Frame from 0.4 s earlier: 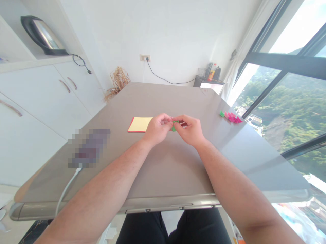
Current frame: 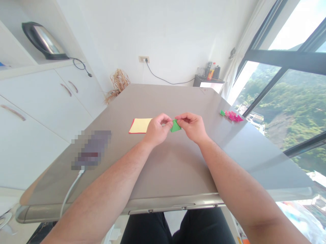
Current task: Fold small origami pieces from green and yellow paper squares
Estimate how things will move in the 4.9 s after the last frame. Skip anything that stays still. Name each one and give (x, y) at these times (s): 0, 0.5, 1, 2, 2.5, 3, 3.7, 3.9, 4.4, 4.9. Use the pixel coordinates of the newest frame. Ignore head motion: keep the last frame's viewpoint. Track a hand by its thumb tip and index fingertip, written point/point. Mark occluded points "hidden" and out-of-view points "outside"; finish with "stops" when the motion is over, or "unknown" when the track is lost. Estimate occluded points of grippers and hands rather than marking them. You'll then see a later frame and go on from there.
green folded origami paper: (175, 127) (174, 129) (174, 130) (173, 130) (172, 130) (172, 130) (168, 128) (168, 127) (169, 126) (171, 127)
right hand: (178, 121)/(176, 120) (177, 124)/(175, 123) (176, 125)/(176, 126) (175, 124)/(176, 127) (175, 124)/(176, 126) (174, 124)/(176, 127) (172, 129)/(173, 129) (170, 130)/(169, 129) (170, 128)/(173, 129) (173, 127)/(177, 128)

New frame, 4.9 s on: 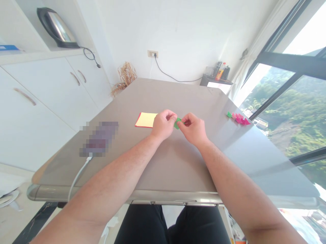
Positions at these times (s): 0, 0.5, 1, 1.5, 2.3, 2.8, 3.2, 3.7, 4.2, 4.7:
green folded origami paper: (177, 123) (178, 121) (182, 120) (182, 126) (177, 111) (177, 112) (176, 111) (178, 111) stops
left hand: (175, 116)/(176, 119) (174, 116)/(175, 117) (176, 117)/(176, 118) (179, 128)/(178, 129) (176, 114)/(175, 117) (177, 116)/(174, 117) (177, 116)/(175, 118) (179, 114)/(174, 118) stops
right hand: (179, 123)/(183, 124) (179, 123)/(183, 122) (181, 122)/(183, 114) (182, 128)/(180, 118) (179, 119)/(179, 121) (183, 119)/(179, 118) (183, 118)/(180, 120) (183, 116)/(180, 122) stops

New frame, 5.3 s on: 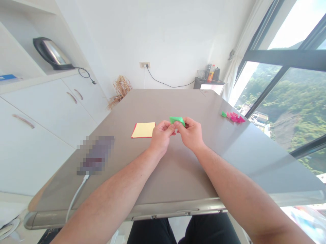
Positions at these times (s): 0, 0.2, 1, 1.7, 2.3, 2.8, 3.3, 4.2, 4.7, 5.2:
green folded origami paper: (177, 121) (177, 121) (174, 119) (172, 123) (175, 126) (175, 127) (176, 128) (175, 129) (175, 127) (172, 125)
left hand: (178, 123)/(173, 129) (178, 124)/(173, 129) (173, 123)/(170, 126) (174, 123)/(173, 124) (178, 126)/(174, 131) (179, 128)/(172, 127) (181, 131)/(173, 128) (181, 130)/(174, 122) (180, 130)/(174, 123) (176, 125)/(171, 125)

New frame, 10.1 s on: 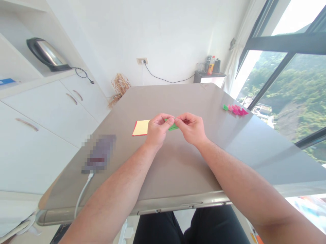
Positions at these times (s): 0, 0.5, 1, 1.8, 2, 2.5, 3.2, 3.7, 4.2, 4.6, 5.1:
green folded origami paper: (172, 125) (171, 124) (171, 124) (174, 127) (175, 128) (177, 130) (174, 125) (172, 124) (173, 118) stops
left hand: (176, 118)/(173, 119) (170, 117)/(170, 121) (171, 117)/(170, 121) (174, 120)/(173, 123) (175, 121)/(174, 125) (177, 122)/(174, 125) (174, 122)/(171, 124) (171, 121)/(168, 123) (172, 122)/(170, 127) (175, 122)/(173, 127) (174, 122)/(172, 113)
right hand: (175, 120)/(176, 124) (172, 123)/(173, 125) (174, 122)/(174, 123) (176, 123)/(178, 124) (177, 123)/(179, 125) (177, 123)/(180, 125) (174, 124)/(176, 124) (177, 127)/(180, 129) (179, 120)/(179, 113) (179, 121)/(175, 112) (179, 121)/(175, 115)

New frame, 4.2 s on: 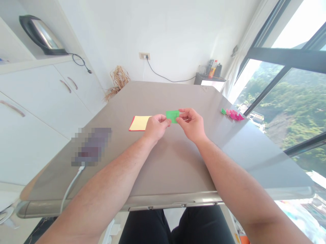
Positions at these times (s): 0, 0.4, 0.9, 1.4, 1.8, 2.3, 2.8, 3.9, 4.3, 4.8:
left hand: (171, 120)/(169, 125) (174, 120)/(172, 125) (173, 120)/(171, 111) (171, 119)/(172, 110) (170, 119)/(172, 111) (168, 119)/(172, 110) (171, 119)/(174, 113) (176, 122)/(172, 119) stops
right hand: (178, 119)/(179, 111) (178, 120)/(175, 111) (179, 120)/(175, 113) (178, 118)/(179, 117) (177, 119)/(176, 117) (176, 119)/(176, 118) (177, 119)/(177, 116) (176, 123)/(176, 119) stops

